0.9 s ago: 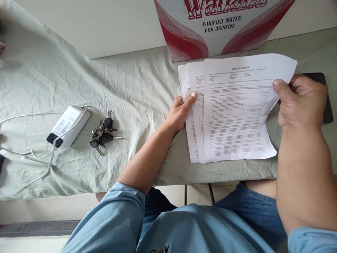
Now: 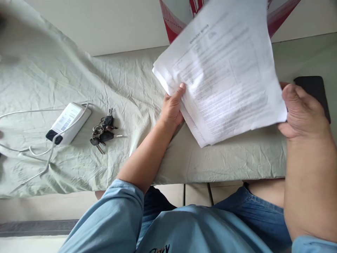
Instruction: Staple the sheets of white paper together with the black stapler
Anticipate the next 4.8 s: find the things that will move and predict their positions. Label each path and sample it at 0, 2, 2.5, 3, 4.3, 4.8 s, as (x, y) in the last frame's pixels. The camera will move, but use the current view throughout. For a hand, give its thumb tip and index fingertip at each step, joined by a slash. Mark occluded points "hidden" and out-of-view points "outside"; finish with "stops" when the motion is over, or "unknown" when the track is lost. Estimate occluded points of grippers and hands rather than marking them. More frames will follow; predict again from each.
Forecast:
stack of white printed paper sheets: (225, 76) (271, 92) (263, 115) (266, 73) (236, 144) (241, 146)
left hand: (183, 79)/(184, 82) (201, 102)/(200, 95) (202, 102)/(200, 93) (200, 92)/(194, 102) (207, 110)/(205, 110) (194, 103)/(199, 91)
right hand: (284, 89)/(274, 89) (275, 108)/(284, 91) (297, 104)/(293, 94) (289, 107)/(308, 72) unknown

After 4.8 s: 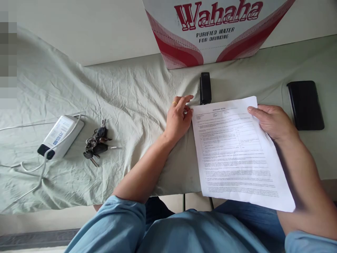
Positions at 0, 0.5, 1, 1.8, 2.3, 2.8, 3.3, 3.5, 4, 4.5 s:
stack of white printed paper sheets: (237, 153) (241, 154) (241, 150) (231, 150) (229, 137) (226, 132) (223, 129) (231, 127) (225, 129) (216, 95)
left hand: (189, 111)/(194, 98) (189, 113)/(203, 107) (188, 113)/(200, 101) (193, 111)/(204, 98) (203, 110)/(189, 123) (188, 98)/(186, 113) (193, 101)/(195, 108) (192, 100)/(194, 108) (193, 102)/(193, 107) (177, 92)/(177, 93)

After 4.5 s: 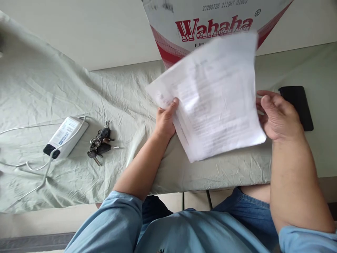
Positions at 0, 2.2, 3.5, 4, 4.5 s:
stack of white printed paper sheets: (213, 98) (243, 91) (225, 150) (230, 151) (231, 151)
left hand: (177, 96)/(177, 97) (181, 108)/(176, 111) (190, 108)/(193, 109) (193, 105)/(196, 92) (193, 105)/(200, 93)
right hand: (259, 97)/(256, 96) (247, 111)/(250, 96) (225, 115)/(231, 118) (233, 112)/(239, 115) (234, 113)/(240, 114)

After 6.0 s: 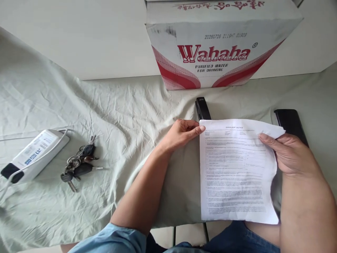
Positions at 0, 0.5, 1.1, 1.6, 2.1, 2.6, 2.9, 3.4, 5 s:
stack of white printed paper sheets: (238, 170) (228, 158) (229, 155) (234, 149) (231, 148) (228, 148) (227, 145) (207, 92) (236, 146)
left hand: (211, 128)/(195, 137) (205, 115)/(190, 123) (201, 109)/(197, 123) (191, 99)/(200, 114) (204, 111)/(200, 121) (198, 105)/(198, 122) (207, 113)/(202, 120) (172, 96)/(182, 93) (206, 130)/(199, 134)
right hand: (256, 134)/(255, 133) (251, 134)/(261, 129) (251, 129)/(259, 126) (269, 129)/(278, 127) (261, 122)/(271, 122) (258, 120)/(268, 119) (254, 119)/(265, 117) (259, 121)/(245, 118) (291, 128)/(292, 118)

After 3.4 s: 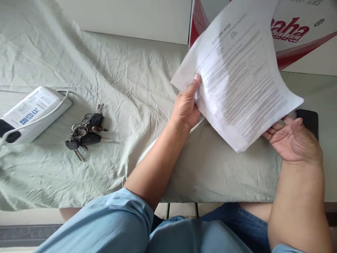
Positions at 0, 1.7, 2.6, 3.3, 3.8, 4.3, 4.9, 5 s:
stack of white printed paper sheets: (237, 76) (260, 138) (245, 157) (246, 155) (248, 153) (261, 158) (246, 135) (245, 133)
black stapler: (228, 88) (228, 88) (230, 97) (230, 98) (230, 99) (233, 100) hidden hidden
left hand: (197, 74)/(205, 73) (230, 117)/(218, 121) (218, 112)/(236, 107) (216, 109)/(237, 104) (213, 111)/(234, 109) (226, 101)/(235, 92) (242, 105)/(215, 111) (239, 100)/(218, 108)
right hand: (291, 117)/(267, 112) (316, 129)/(314, 120) (260, 132)/(266, 131) (259, 130)/(264, 130) (265, 126)/(268, 127) (296, 136)/(301, 133) (270, 120)/(274, 116) (266, 121)/(272, 116)

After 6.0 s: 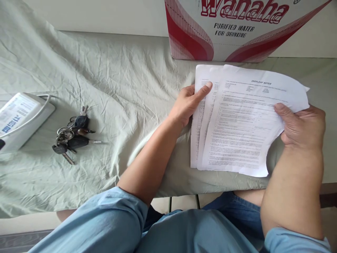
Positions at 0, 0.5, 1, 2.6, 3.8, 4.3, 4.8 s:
stack of white printed paper sheets: (242, 119) (249, 116) (242, 116) (285, 74) (264, 108) (268, 91) (268, 94)
left hand: (213, 79)/(213, 93) (217, 85)/(212, 95) (219, 85)/(212, 97) (205, 91)/(196, 94) (198, 91)/(196, 79) (199, 82)/(195, 72) (195, 82)/(192, 80)
right hand: (270, 105)/(279, 102) (288, 99)/(298, 97) (275, 100)/(286, 97) (299, 138)/outside unknown

